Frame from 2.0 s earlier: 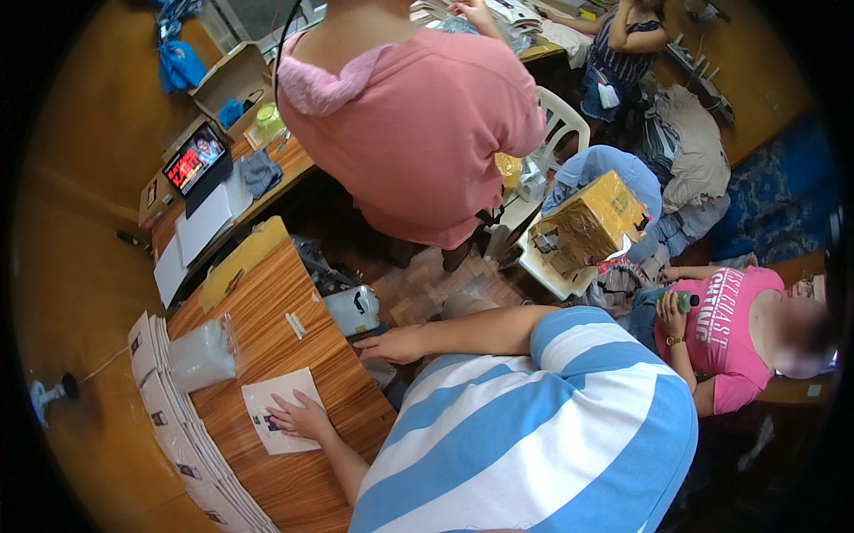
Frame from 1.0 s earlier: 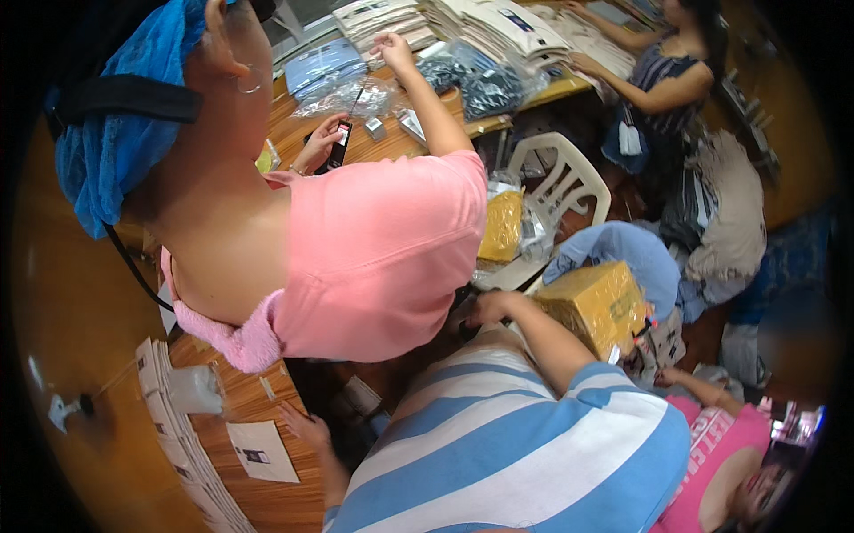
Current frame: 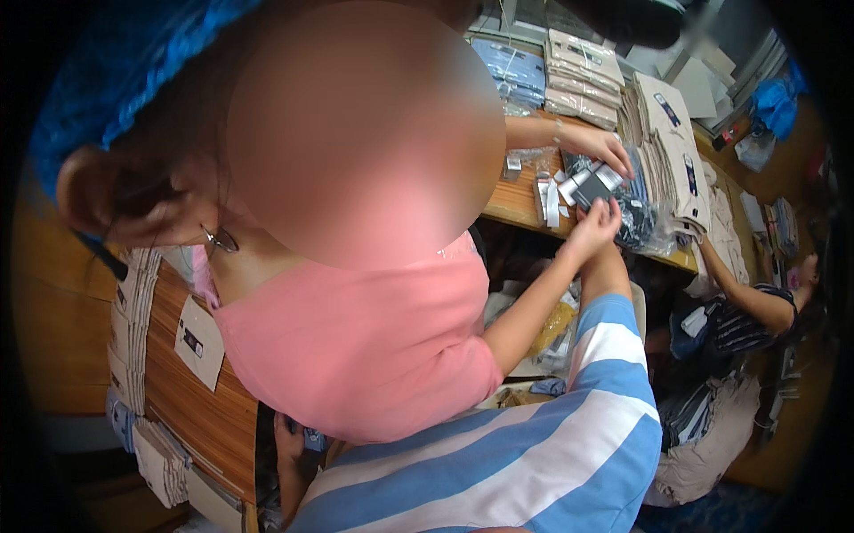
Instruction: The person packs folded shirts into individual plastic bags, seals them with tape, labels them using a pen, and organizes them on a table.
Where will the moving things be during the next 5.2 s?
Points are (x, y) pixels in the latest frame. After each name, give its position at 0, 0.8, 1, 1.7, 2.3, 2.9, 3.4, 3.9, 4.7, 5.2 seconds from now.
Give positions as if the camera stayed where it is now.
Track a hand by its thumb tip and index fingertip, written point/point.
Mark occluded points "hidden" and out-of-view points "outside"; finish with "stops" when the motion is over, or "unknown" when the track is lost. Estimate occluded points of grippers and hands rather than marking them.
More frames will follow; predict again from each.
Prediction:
roll of pale yellow tape: hidden (521, 382) (430, 413) (220, 346) (129, 344) (116, 354) (130, 353) (128, 351) (128, 355) (138, 357)
left hand: (302, 422)/(285, 404) (328, 384)/(338, 371) (328, 390)/(342, 381) (239, 349)/(253, 350) (150, 350)/(155, 342) (138, 356)/(144, 353) (144, 348)/(155, 349) stops
right hand: (597, 200)/(609, 198) (529, 384)/(526, 384) (435, 409)/(436, 407) (253, 374)/(243, 361) (169, 341)/(164, 335) (149, 341)/(143, 336) (160, 344)/(155, 343) (154, 336)/(150, 332) (156, 342)/(150, 337) (155, 335)/(149, 327)

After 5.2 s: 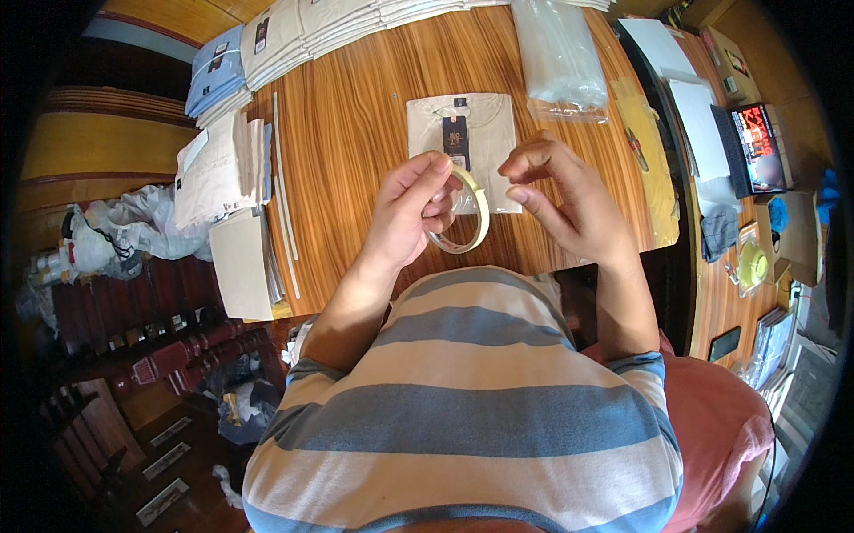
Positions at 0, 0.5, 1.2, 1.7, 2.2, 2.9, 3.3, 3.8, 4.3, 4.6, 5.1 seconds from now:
roll of pale yellow tape: (456, 212) (465, 216) (474, 201) (460, 220) (442, 226) (448, 233) (412, 247) (376, 261) stops
small piece of tape: hidden hidden hidden hidden hidden hidden (471, 209) (493, 189) (476, 184) (466, 180) (429, 127)
left hand: (441, 157)/(455, 180) (466, 181)/(469, 153) (499, 206)/(489, 197) (463, 206)/(476, 216) (452, 224)/(452, 221) (442, 235)/(445, 233) (395, 230)/(386, 205) (446, 217)/(438, 195) (463, 185)/(462, 175) (448, 183)/(443, 167) (461, 198)/(445, 162)
right hand: (508, 197)/(509, 171) (492, 210)/(496, 197) (503, 189)/(511, 177) (495, 194)/(501, 196) (453, 236)/(469, 204) (465, 243)/(469, 234) (476, 221)/(471, 204) (504, 202)/(502, 128) (489, 198)/(491, 169) (477, 180)/(475, 179) (430, 124)/(447, 128)

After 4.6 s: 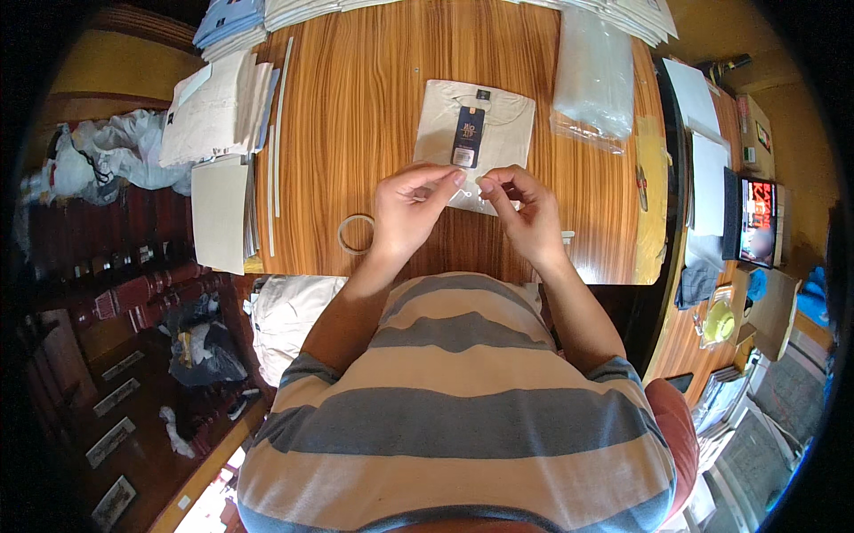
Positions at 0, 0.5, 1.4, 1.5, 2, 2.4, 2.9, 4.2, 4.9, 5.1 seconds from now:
small piece of tape: (472, 181) (442, 110) (488, 117) (491, 116) (512, 241) (563, 278) hidden hidden hidden hidden
left hand: (454, 180)/(453, 162) (457, 190)/(450, 151) (440, 149)/(434, 116) (444, 150)/(437, 116) (456, 159)/(452, 122) (457, 157)/(446, 118) (432, 156)/(429, 122) (441, 163)/(417, 119) stops
right hand: (484, 184)/(482, 182) (445, 108)/(460, 116) (485, 117)/(500, 127) (493, 122)/(505, 134) (510, 249)/(516, 253) (540, 278)/(541, 283) (607, 182)/(601, 194) (721, 294)/(721, 301) stops

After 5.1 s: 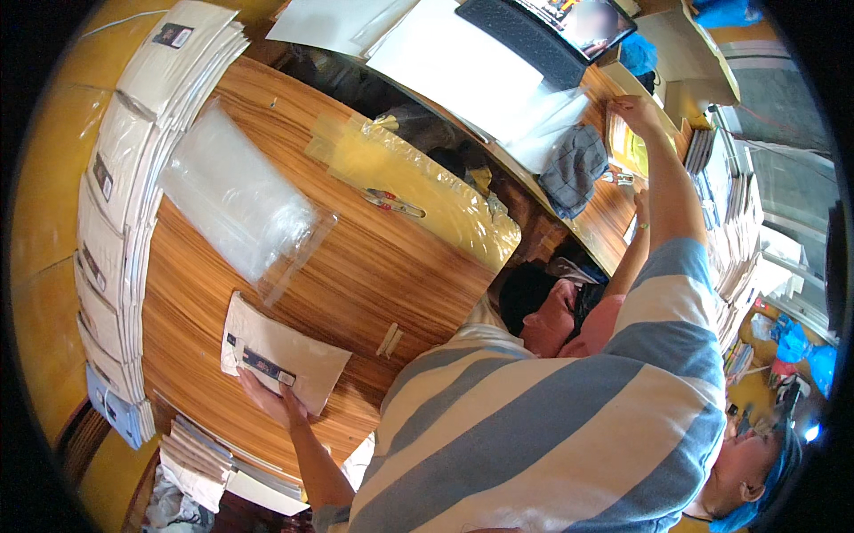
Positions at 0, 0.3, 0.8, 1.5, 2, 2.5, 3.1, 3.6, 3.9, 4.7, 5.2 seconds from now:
green bowl wrapped in plastic: (635, 149) (635, 149) (635, 149) (635, 149) (649, 136) (647, 134) (647, 135) (646, 136) (649, 137) (669, 131) (671, 136)
orange notebook with yellow label: (622, 140) (629, 145) (627, 134) (620, 128) (622, 121) (622, 121) (622, 121) (622, 121) (622, 121) (632, 123) (633, 125)
right hand: (609, 106)/(612, 102) (619, 116)/(616, 104) (623, 124)/(617, 94) (618, 127)/(630, 104) (622, 145)/(623, 139) (618, 146)/(622, 138) (616, 147)/(620, 134) (619, 145)/(620, 135) (618, 144)/(620, 133) (664, 114)/(656, 107) (655, 115)/(657, 105)

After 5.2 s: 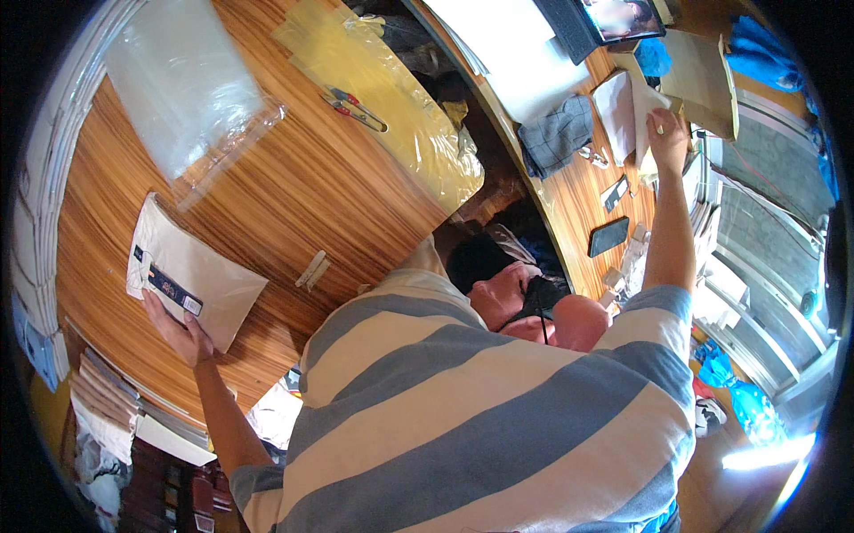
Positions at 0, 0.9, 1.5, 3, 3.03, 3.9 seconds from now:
green bowl wrapped in plastic: (659, 139) (638, 152) (680, 158) outside outside outside
left hand: (187, 308)/(148, 290) (184, 309)/(149, 291) (184, 309)/(147, 292) (189, 305)/(151, 294) (189, 306)/(152, 295) (157, 240)/(121, 217)
right hand: (648, 116)/(654, 108) (632, 145)/(656, 159) (691, 179)/(683, 161) outside outside (595, 111)/(621, 106)

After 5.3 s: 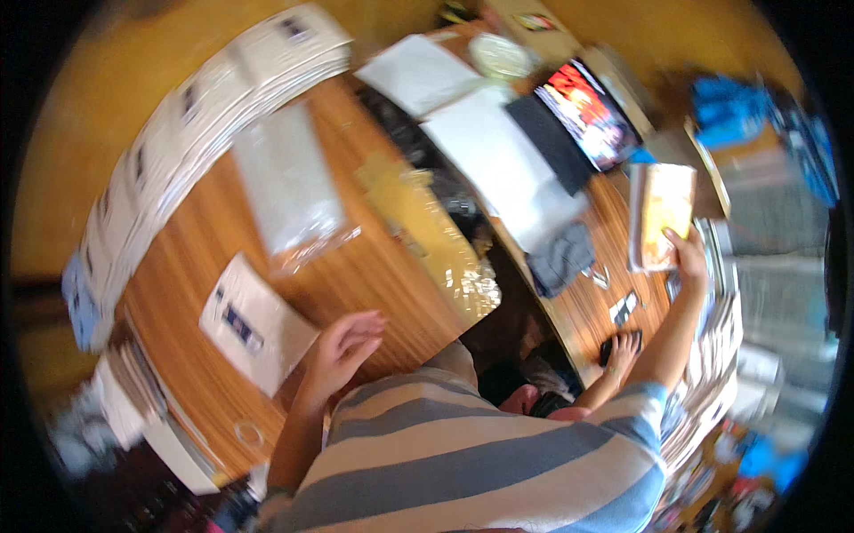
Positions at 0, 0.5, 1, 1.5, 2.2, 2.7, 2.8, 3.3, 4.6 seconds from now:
orange notebook with yellow label: (662, 216) (260, 357) (224, 406) (243, 404) (281, 367) (284, 376) (278, 379) (234, 412) (235, 404)
left hand: (376, 345)/(376, 315) (232, 366)/(250, 327) (220, 395)/(239, 359) (242, 391)/(257, 359) (260, 428)/(258, 366) (256, 438)/(238, 374) (256, 432)/(242, 374) (234, 434)/(232, 394) (220, 420)/(210, 417)
right hand: (665, 231)/(666, 218) (279, 337)/(292, 320) (230, 408)/(231, 392) (252, 403)/(258, 392) (315, 334)/(304, 313) (318, 348)/(309, 333) (311, 355)/(300, 340) (245, 399)/(242, 376) (270, 375)/(266, 354)

